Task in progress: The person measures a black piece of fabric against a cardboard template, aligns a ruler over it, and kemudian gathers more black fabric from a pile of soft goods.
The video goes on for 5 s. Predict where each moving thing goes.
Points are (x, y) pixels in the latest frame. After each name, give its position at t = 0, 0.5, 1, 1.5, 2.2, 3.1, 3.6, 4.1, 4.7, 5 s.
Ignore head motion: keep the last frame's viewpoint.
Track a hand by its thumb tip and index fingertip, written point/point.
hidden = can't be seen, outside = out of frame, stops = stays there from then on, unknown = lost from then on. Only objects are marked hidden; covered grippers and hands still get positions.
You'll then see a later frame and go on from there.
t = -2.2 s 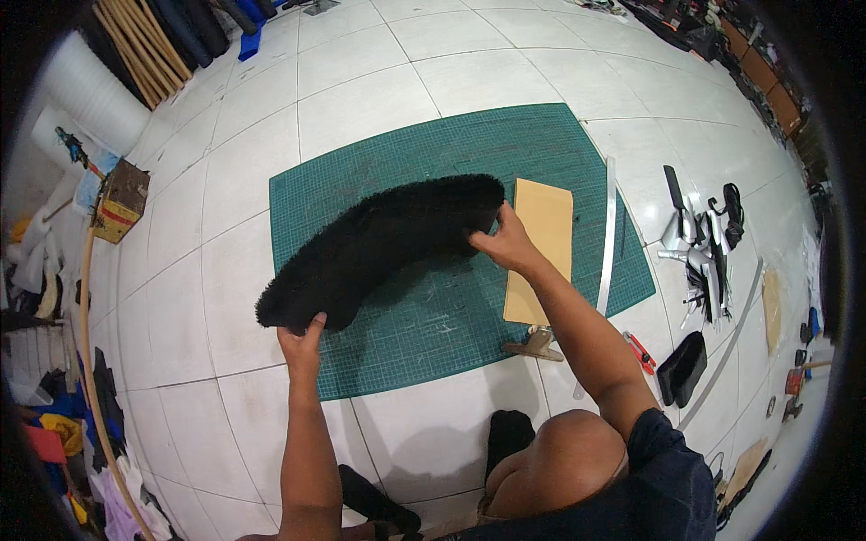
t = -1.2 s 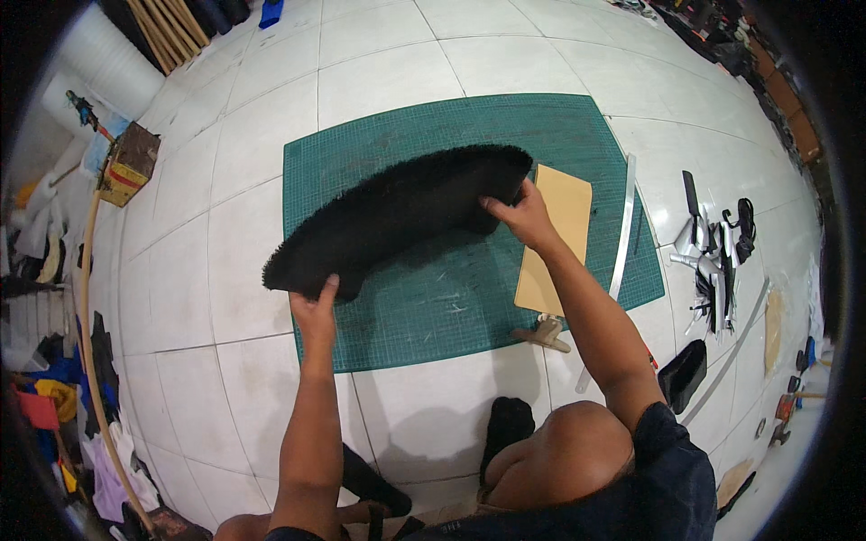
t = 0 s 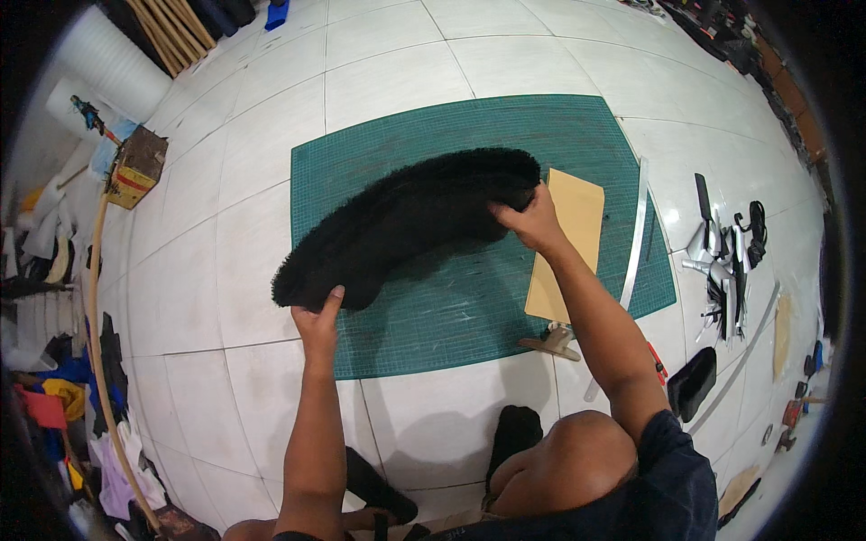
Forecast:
stack of black fabric: (406, 220) (396, 229) (398, 225) (405, 221) (406, 215) (388, 244) (394, 236) stops
wide steel ruler: (632, 272) (632, 272) (632, 272) (632, 272) (632, 272) (632, 272) (632, 272) (632, 271) (635, 289) (659, 266)
left hand: (342, 288)/(320, 267) (335, 286)/(276, 250) (349, 307)/(303, 272) (344, 306)/(328, 288) (350, 299)/(350, 299) (395, 310)/(397, 316) (381, 312)/(383, 320) (375, 330)/(355, 341) (320, 234)/(317, 198) (358, 206)/(355, 173)
right hand: (488, 211)/(501, 166) (466, 237)/(477, 173) (498, 237)/(525, 163) (506, 217)/(515, 179) (476, 143)/(479, 125) (366, 160)/(356, 141) (567, 223)/(569, 215) (604, 340)/(613, 336) (618, 361)/(626, 357) (662, 347)/(659, 347)

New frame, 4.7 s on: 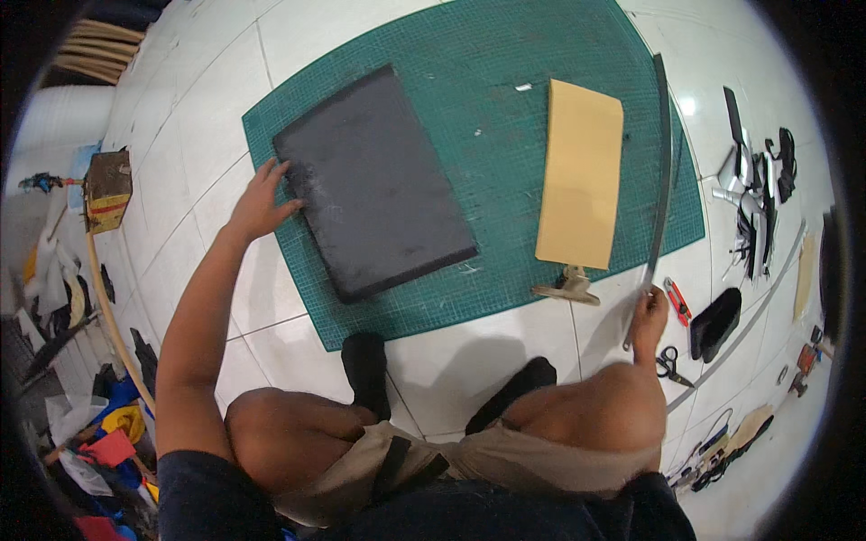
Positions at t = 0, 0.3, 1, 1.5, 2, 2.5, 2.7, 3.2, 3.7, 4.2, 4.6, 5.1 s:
wide steel ruler: (662, 216) (692, 213) (358, 194) (360, 213) (365, 214) (365, 214) (365, 214) (365, 214) (365, 214) (366, 207) stops
tan cardboard template: (580, 174) (580, 174) (580, 174) (580, 174) (580, 174) (580, 175) (583, 176) (533, 102) (397, 163) stops
left hand: (295, 203)/(282, 163) (330, 158)/(316, 122) (319, 138)/(314, 116) (326, 147)/(317, 118) (332, 155)/(317, 112) (333, 176)/(314, 119) (344, 175)/(324, 116) (350, 176)/(327, 115) (358, 174)/(333, 114) unknown
right hand: (642, 293)/(651, 288) (688, 304)/(685, 299) (414, 300)/(422, 298) (409, 297)/(421, 295) (663, 348)/(676, 337) (597, 136)/(621, 136) (587, 127)/(625, 130) (589, 50)/(594, 34) (412, 88)/(427, 69) (399, 95)/(419, 73) (393, 99)/(421, 80) (389, 102)/(417, 84)

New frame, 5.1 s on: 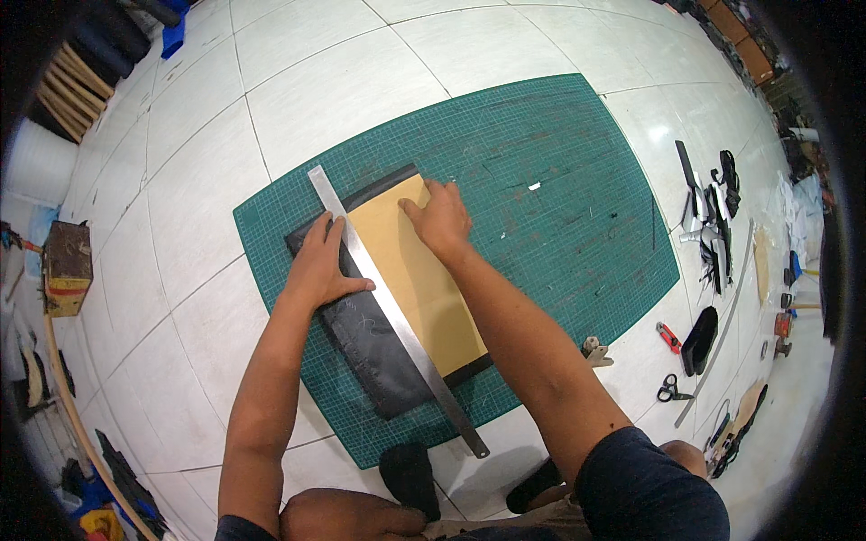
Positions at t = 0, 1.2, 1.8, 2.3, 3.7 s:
wide steel ruler: (394, 314) (404, 331) (403, 330) (399, 331) (395, 317)
tan cardboard template: (424, 275) (505, 390) (499, 399) (494, 397) (442, 274)
right hand: (406, 205)/(430, 185) (511, 356)/(528, 328) (505, 362)/(521, 337) (500, 361)/(516, 339) (434, 192)/(446, 176)

